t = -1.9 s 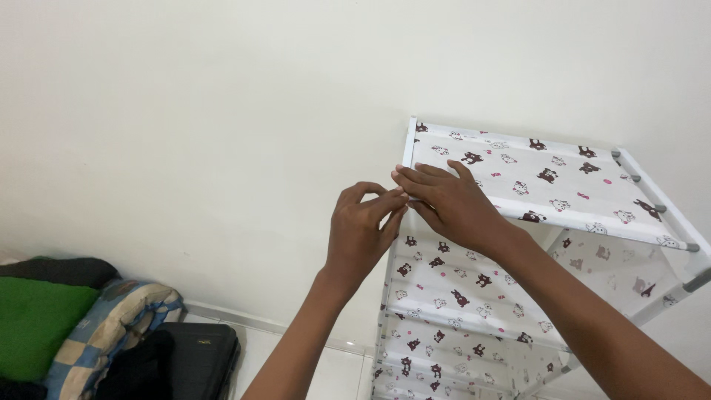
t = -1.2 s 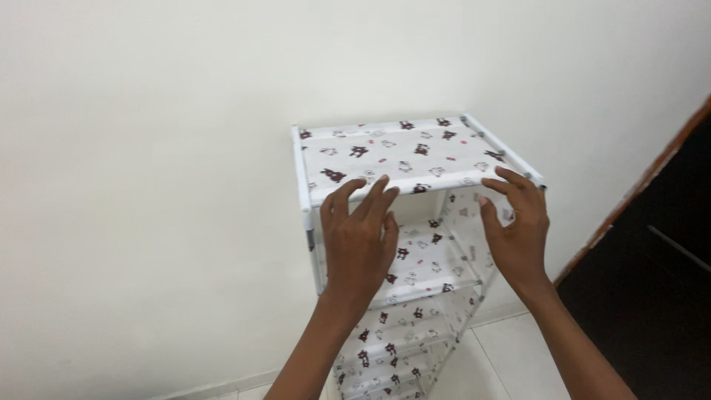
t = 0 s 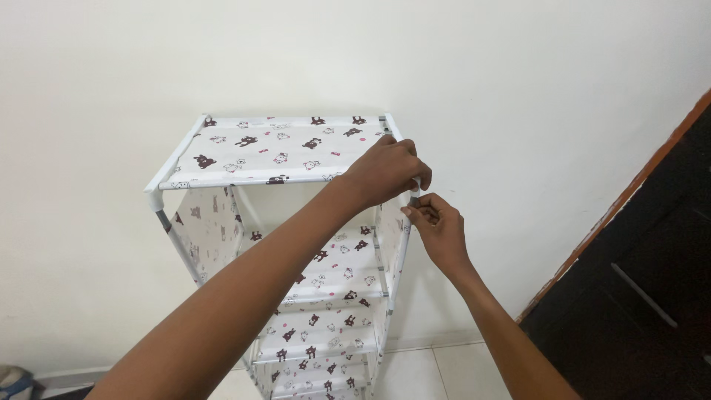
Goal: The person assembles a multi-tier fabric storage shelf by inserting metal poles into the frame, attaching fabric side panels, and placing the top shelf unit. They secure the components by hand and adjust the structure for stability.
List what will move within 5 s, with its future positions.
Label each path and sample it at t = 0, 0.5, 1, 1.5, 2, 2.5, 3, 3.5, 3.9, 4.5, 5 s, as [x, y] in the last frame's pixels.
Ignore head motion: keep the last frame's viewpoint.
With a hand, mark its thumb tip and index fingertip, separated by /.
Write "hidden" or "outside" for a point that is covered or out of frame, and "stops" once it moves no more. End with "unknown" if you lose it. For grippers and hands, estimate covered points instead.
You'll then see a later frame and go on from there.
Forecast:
left hand: [413, 186]/[416, 188] [412, 187]/[419, 187] [411, 186]/[425, 179] [418, 185]/[425, 172] [416, 186]/[425, 174] [412, 185]/[427, 170] [410, 190]/[418, 185] [413, 187]/[420, 186] [408, 198]/[425, 181] [407, 181]/[410, 176] [404, 184]/[406, 178]
right hand: [407, 208]/[412, 211] [407, 208]/[411, 211] [408, 209]/[414, 212] [410, 208]/[415, 210] [409, 208]/[413, 211] [410, 207]/[407, 210] [407, 206]/[406, 211] [406, 205]/[407, 212] [408, 209]/[410, 215] [412, 184]/[414, 179] [408, 190]/[410, 183]

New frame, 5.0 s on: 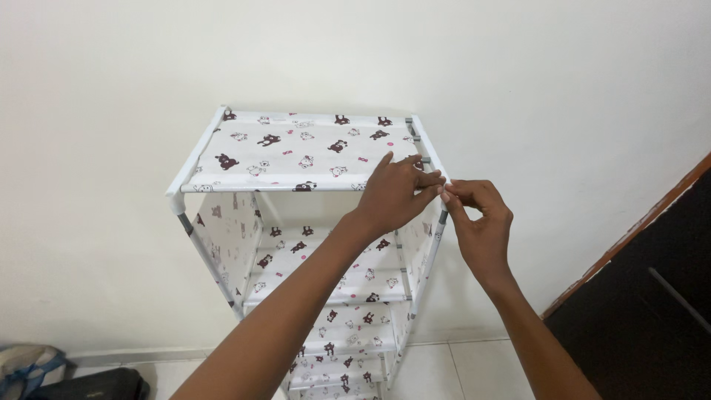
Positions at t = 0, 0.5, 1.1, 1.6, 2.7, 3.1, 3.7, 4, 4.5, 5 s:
bear-print fabric top shelf panel with white frame: [311, 152] [312, 151] [298, 160] [301, 156] [308, 158] [308, 159] [303, 158] [306, 157] [300, 162] [308, 157]
left hand: [438, 185]/[440, 178] [427, 130]/[413, 124] [411, 128]/[403, 124] [407, 130]/[393, 135] [403, 131]/[393, 139] [402, 131]/[393, 139] [402, 117]/[396, 126] [398, 115]/[403, 122] [397, 123]/[401, 128] [410, 127]/[399, 135]
right hand: [444, 194]/[447, 186] [446, 196]/[447, 190] [438, 157]/[435, 153] [403, 145]/[397, 142] [402, 145]/[397, 146] [403, 145]/[399, 147] [402, 146]/[397, 144] [404, 146]/[400, 146] [405, 152]/[401, 151] [411, 121]/[400, 128]

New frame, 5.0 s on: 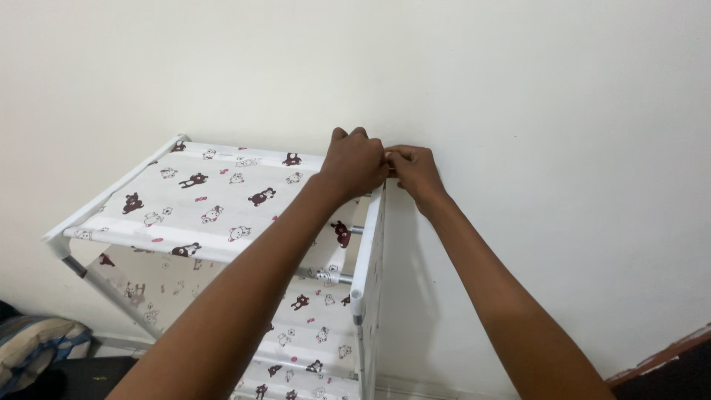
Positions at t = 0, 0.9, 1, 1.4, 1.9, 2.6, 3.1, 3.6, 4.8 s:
bear-print fabric top shelf panel with white frame: [233, 199] [235, 203] [234, 201] [225, 199] [220, 197] [209, 184] [221, 206] [214, 208] [196, 209]
left hand: [385, 166]/[372, 174] [207, 172]/[200, 154] [195, 178]/[190, 159] [190, 183]/[188, 162] [144, 163]/[153, 136] [180, 154]/[203, 153] [186, 155]/[200, 150] [182, 154]/[193, 153] [179, 151]/[177, 122]
right hand: [390, 158]/[378, 164] [314, 192]/[333, 178] [312, 198]/[330, 175] [312, 198]/[333, 175] [329, 195]/[360, 177] [158, 153]/[189, 143] [179, 139]/[197, 149] [180, 140]/[191, 151] [170, 142]/[190, 156]

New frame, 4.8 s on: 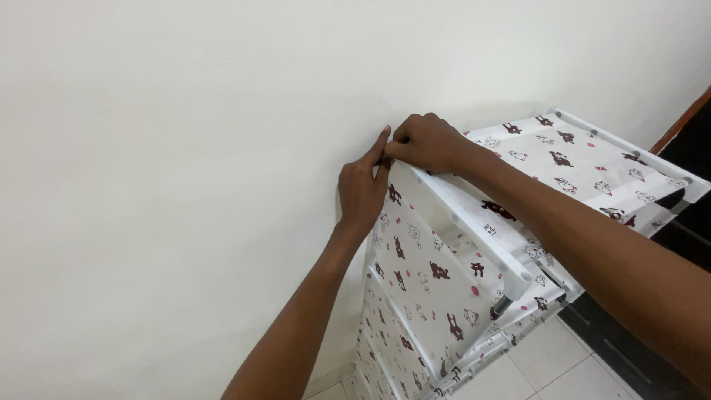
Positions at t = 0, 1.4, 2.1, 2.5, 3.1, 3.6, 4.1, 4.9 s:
bear-print fabric top shelf panel with white frame: [542, 187] [535, 191] [508, 188] [527, 177] [538, 181] [547, 176] [524, 176] [494, 178]
left hand: [386, 160]/[387, 127] [419, 180]/[427, 146] [424, 184]/[426, 154] [512, 195]/[475, 163] [473, 183]/[428, 172] [474, 200]/[407, 181] [429, 173]/[371, 159] [405, 175]/[358, 163]
right hand: [392, 150]/[406, 160] [468, 196]/[456, 159] [589, 164]/[583, 151] [614, 163]/[606, 146] [602, 164]/[588, 144] [604, 152]/[587, 140] [574, 148]/[563, 115] [526, 133]/[521, 120]

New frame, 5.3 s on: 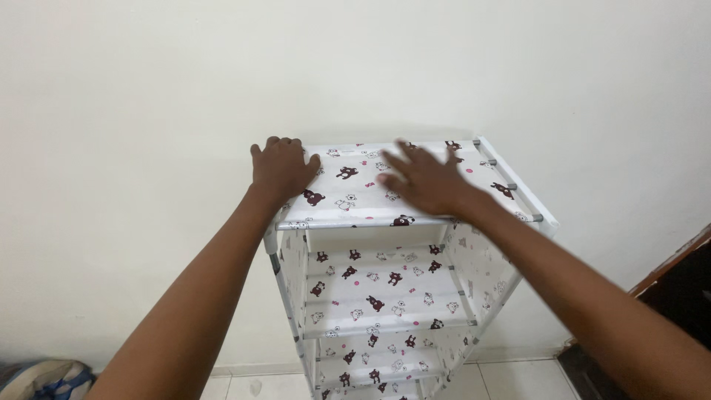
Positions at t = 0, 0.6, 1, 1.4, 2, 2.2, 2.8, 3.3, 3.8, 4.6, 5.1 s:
left hand: [316, 160]/[296, 161] [315, 172]/[306, 173] [317, 173]/[300, 163] [328, 174]/[329, 155] [344, 170]/[340, 153] [378, 219]/[376, 190] [376, 307]/[377, 270] [360, 321]/[353, 292] [358, 306]/[354, 282] [359, 306]/[351, 283] [360, 310]/[340, 287]
right hand: [382, 180]/[386, 152] [437, 167]/[458, 140] [379, 166]/[383, 148] [341, 177]/[345, 155] [454, 196]/[460, 172] [435, 218]/[437, 188] [412, 303]/[415, 269] [391, 318]/[394, 286] [396, 304]/[404, 274] [399, 299]/[405, 273] [403, 309]/[402, 286]

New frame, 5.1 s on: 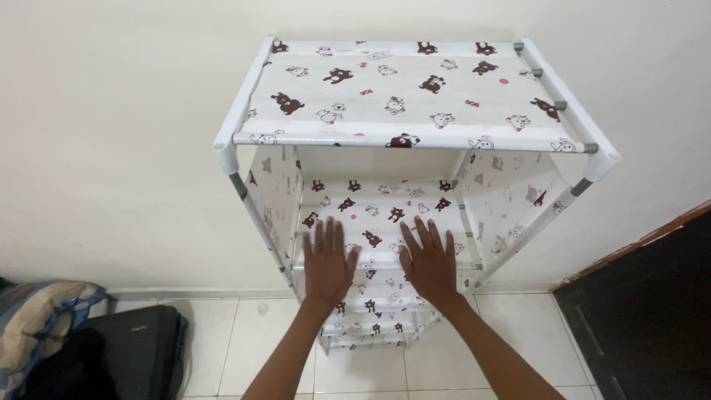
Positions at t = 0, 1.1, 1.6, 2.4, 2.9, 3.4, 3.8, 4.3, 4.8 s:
left hand: [357, 247]/[336, 222] [362, 324]/[354, 290] [364, 293]/[361, 272] [362, 274]/[360, 253] [366, 273]/[364, 251] [367, 236]/[350, 221] [382, 252]/[369, 233] [377, 305]/[383, 293] [361, 306]/[356, 288]
right hand: [403, 249]/[405, 225] [402, 317]/[408, 287] [385, 289]/[389, 266] [369, 253]/[369, 233] [402, 274]/[406, 251] [408, 268]/[408, 248] [406, 270]/[408, 254] [405, 291]/[418, 276] [372, 307]/[370, 287]

